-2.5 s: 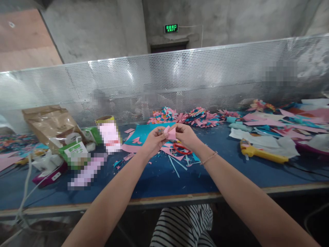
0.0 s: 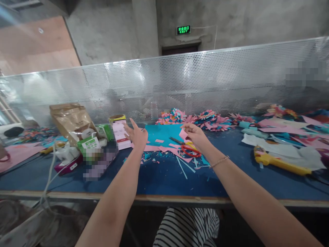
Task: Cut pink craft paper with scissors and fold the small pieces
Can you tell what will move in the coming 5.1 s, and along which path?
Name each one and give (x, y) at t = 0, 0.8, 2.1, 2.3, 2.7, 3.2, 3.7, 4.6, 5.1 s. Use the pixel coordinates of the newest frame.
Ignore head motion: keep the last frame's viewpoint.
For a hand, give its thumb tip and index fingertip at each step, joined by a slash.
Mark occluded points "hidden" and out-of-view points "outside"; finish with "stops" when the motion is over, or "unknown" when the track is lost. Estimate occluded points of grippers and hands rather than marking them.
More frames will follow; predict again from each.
left hand: (146, 128)/(132, 118) (178, 135)/(176, 131) (178, 133)/(176, 132) (177, 132)/(176, 132) (178, 133)/(179, 130) (179, 134)/(178, 130) stops

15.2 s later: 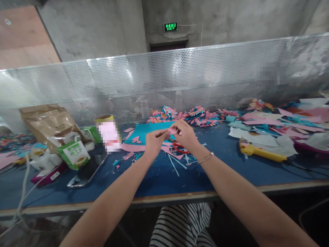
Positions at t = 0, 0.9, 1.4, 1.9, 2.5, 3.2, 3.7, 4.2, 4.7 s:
small folded pink paper piece: (173, 130) (169, 130) (171, 131) (170, 131) (169, 131) (169, 131) (166, 130) (166, 133) (168, 134)

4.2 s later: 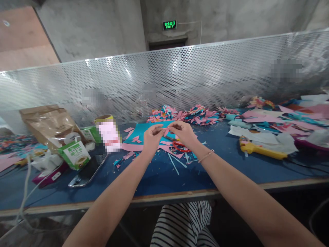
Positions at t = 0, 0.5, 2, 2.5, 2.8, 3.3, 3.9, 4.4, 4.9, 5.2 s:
small folded pink paper piece: (166, 132) (167, 133) (160, 132) (157, 134) (156, 129) stops
red-handled scissors: (175, 144) (175, 144) (174, 141) (180, 136) (170, 133) (169, 134) (169, 134) (169, 134) (169, 133) (175, 136)
left hand: (166, 130)/(166, 127) (167, 131)/(167, 131) (162, 129)/(160, 131) (159, 127)/(158, 130) stops
right hand: (169, 128)/(169, 128) (170, 129)/(170, 127) (178, 142)/(181, 141) (176, 139)/(177, 134) (168, 136)/(169, 136) (167, 138)/(168, 139) (166, 138)/(167, 138) (166, 138)/(168, 139) (166, 134)/(170, 137) (178, 138)/(179, 133)

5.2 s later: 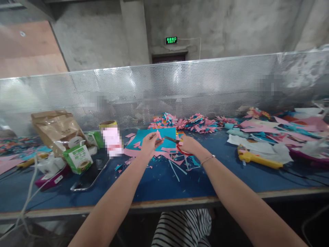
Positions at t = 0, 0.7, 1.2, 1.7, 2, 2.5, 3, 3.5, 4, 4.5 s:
small folded pink paper piece: (159, 137) (166, 142) stops
red-handled scissors: (176, 143) (184, 155) stops
left hand: (160, 133)/(160, 135) (169, 140)/(165, 139) (169, 140)/(167, 139) (167, 138)/(166, 140) (165, 137)/(164, 137) (165, 138)/(164, 138) (166, 137)/(164, 138) (166, 138)/(165, 137) (167, 137)/(166, 141) (166, 138)/(166, 140)
right hand: (179, 145)/(180, 141) (169, 140)/(168, 140) (169, 140)/(168, 140) (168, 139)/(167, 140) (169, 139)/(165, 138) (169, 140)/(165, 142) (168, 139)/(167, 135) (169, 138)/(168, 140) stops

